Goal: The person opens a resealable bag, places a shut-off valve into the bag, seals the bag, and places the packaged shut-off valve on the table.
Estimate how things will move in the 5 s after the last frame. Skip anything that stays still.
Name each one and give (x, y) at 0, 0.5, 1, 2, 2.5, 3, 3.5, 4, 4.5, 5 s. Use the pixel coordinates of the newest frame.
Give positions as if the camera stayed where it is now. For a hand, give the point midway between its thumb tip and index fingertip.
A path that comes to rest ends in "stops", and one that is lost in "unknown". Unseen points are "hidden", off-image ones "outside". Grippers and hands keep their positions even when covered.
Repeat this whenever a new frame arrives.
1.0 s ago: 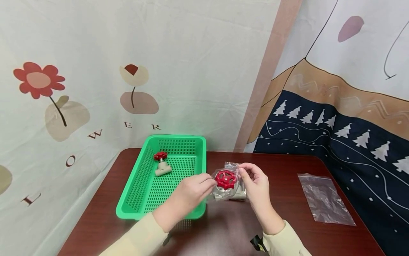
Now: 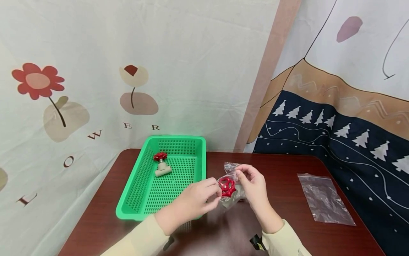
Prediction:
clear resealable bag containing a red-handled valve: (229, 192) (227, 192) (228, 189) (227, 189) (227, 188) (222, 187) stops
left hand: (214, 199) (218, 199) (215, 193) (210, 182) (207, 177) (209, 176) (208, 175) stops
right hand: (230, 171) (229, 172) (231, 171) (235, 170) (241, 170) (232, 172) (229, 178) (230, 176) (231, 174) (232, 173)

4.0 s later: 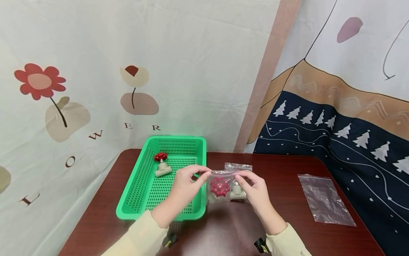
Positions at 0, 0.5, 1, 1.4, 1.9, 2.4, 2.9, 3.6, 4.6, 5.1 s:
clear resealable bag containing a red-handled valve: (221, 187) (223, 187) (224, 187) (226, 187) (222, 184) (222, 185) (224, 186) (227, 188) (232, 191) (231, 192)
left hand: (206, 173) (207, 173) (207, 173) (207, 172) (209, 171) (211, 171) (209, 170) (204, 169) (226, 172) (226, 180)

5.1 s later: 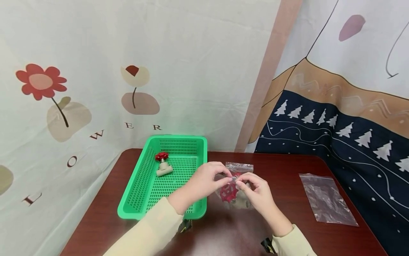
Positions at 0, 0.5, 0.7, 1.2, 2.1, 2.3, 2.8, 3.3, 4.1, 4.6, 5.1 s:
left hand: (227, 179) (227, 178) (228, 179) (227, 177) (221, 179) (220, 180) (219, 180) (215, 182) (213, 182) (211, 183) (209, 184)
right hand: (231, 183) (232, 182) (231, 181) (231, 180) (233, 179) (233, 179) (234, 179) (234, 179) (238, 177) (238, 176) (240, 174)

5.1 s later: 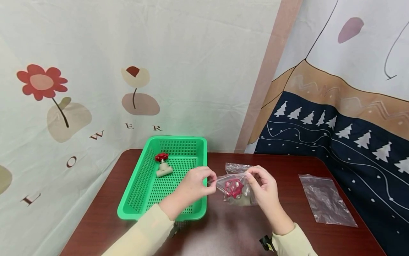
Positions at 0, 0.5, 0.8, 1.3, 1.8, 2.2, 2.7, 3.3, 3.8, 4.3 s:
clear resealable bag containing a red-handled valve: (235, 190) (235, 189) (236, 189) (236, 189) (235, 188) (237, 188) (238, 187) (243, 189) (252, 189) (255, 187)
left hand: (209, 184) (207, 184) (206, 184) (207, 184) (205, 183) (204, 180) (204, 179) (176, 160) (132, 153) (127, 169)
right hand: (240, 175) (241, 174) (241, 174) (242, 174) (242, 174) (242, 174) (245, 174) (249, 172) (257, 173) (261, 172)

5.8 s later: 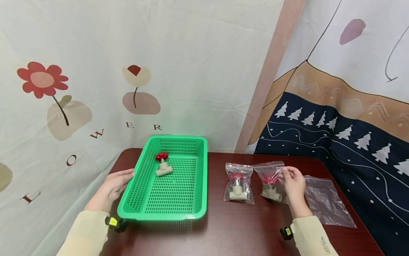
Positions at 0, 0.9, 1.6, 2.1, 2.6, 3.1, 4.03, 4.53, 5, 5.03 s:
right hand: (278, 169) (280, 174) (277, 170) (256, 169) (258, 165) (255, 177) (262, 175) (310, 180) unknown

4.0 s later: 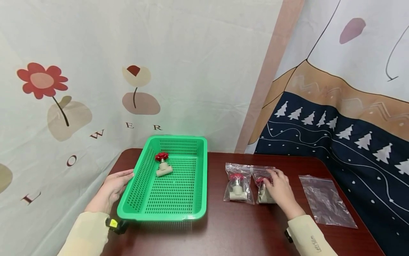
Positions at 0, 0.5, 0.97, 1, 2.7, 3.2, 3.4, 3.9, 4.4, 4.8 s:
empty clear resealable bag: (326, 201) (326, 201) (326, 201) (326, 201) (323, 202) (323, 195) (323, 192) (323, 184) (305, 164) (278, 162)
right hand: (262, 175) (310, 180) unknown

